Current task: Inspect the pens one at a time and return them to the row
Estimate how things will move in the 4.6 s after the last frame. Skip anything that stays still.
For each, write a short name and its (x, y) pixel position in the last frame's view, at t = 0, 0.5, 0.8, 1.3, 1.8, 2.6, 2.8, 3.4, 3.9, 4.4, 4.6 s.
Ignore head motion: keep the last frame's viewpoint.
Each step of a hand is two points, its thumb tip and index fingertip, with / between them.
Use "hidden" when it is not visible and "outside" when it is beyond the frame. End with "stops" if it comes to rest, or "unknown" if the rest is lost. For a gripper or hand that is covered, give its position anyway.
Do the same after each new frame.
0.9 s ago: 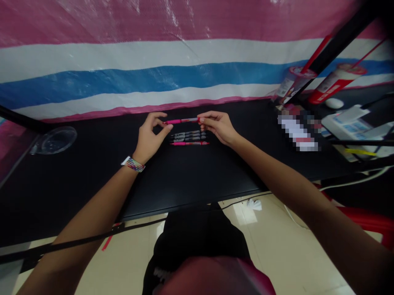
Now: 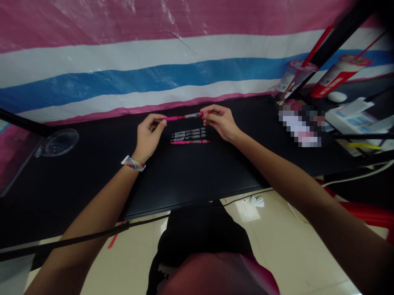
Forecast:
left hand: (168, 120)/(166, 120) (164, 120)/(162, 117) (167, 121)/(163, 118) (175, 127)/(171, 127) (172, 122)/(170, 115) (173, 124)/(172, 122) (171, 122)/(170, 119) (174, 124)/(172, 121) (174, 124)/(173, 121) (175, 125)/(174, 122) (175, 125)/(176, 123)
right hand: (201, 116)/(202, 112) (205, 111)/(207, 110) (207, 112)/(209, 109) (199, 118)/(200, 116) (197, 121)/(198, 118) (203, 114)/(195, 114) (207, 108)/(192, 110) (206, 110)/(196, 111) (204, 112)/(194, 111) (201, 111)/(194, 114) (202, 117)/(198, 118)

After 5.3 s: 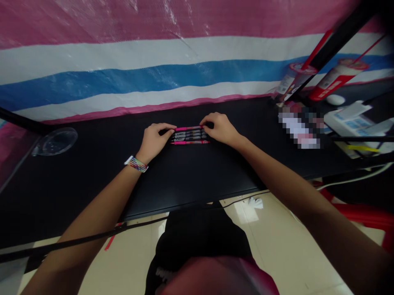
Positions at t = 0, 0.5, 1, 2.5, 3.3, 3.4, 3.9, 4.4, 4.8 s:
pink pen: (190, 143) (190, 143) (190, 143) (191, 128) (187, 120) (187, 121) (187, 120) (187, 120) (188, 115)
left hand: (174, 130)/(177, 128) (172, 127)/(175, 123) (178, 122)/(181, 120) (184, 129)/(183, 130) (178, 122)/(175, 123) (172, 119)/(176, 126) (172, 118)/(177, 129) (173, 118)/(172, 131) (170, 120)/(168, 119)
right hand: (205, 128)/(200, 129) (203, 122)/(197, 120) (198, 121)/(192, 116) (192, 129)/(194, 128) (196, 120)/(197, 117) (197, 120)/(197, 116) (197, 117)/(198, 115) (197, 117)/(198, 114) (204, 116)/(204, 110)

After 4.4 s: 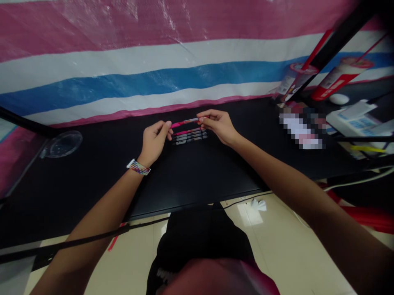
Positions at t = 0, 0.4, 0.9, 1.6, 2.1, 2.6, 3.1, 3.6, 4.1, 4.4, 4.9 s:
left hand: (173, 121)/(172, 133) (170, 122)/(169, 121) (167, 122)/(166, 120) (173, 126)/(173, 122) (168, 122)/(171, 133) (179, 130)/(173, 116) (174, 125)/(175, 127) (178, 129)/(175, 128) (176, 127)/(175, 126) (174, 125)/(174, 123) (175, 125)/(175, 122)
right hand: (197, 119)/(198, 116) (204, 118)/(204, 112) (209, 114)/(209, 110) (203, 118)/(203, 114) (199, 123)/(199, 119) (197, 124)/(197, 120) (197, 124)/(197, 119) (196, 124)/(196, 120) (196, 123)/(196, 117) (206, 111)/(192, 115) (202, 114)/(194, 112)

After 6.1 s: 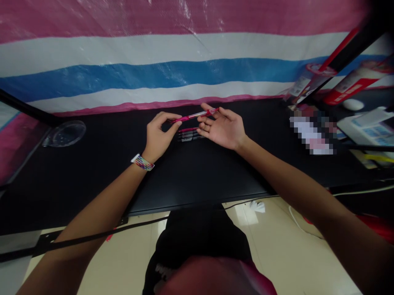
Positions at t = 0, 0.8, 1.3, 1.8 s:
pink pen: (198, 115) (196, 114) (194, 119) (195, 125)
right hand: (215, 106)/(204, 107) (213, 105)/(200, 109) (207, 119)/(202, 119) (208, 124)/(200, 126)

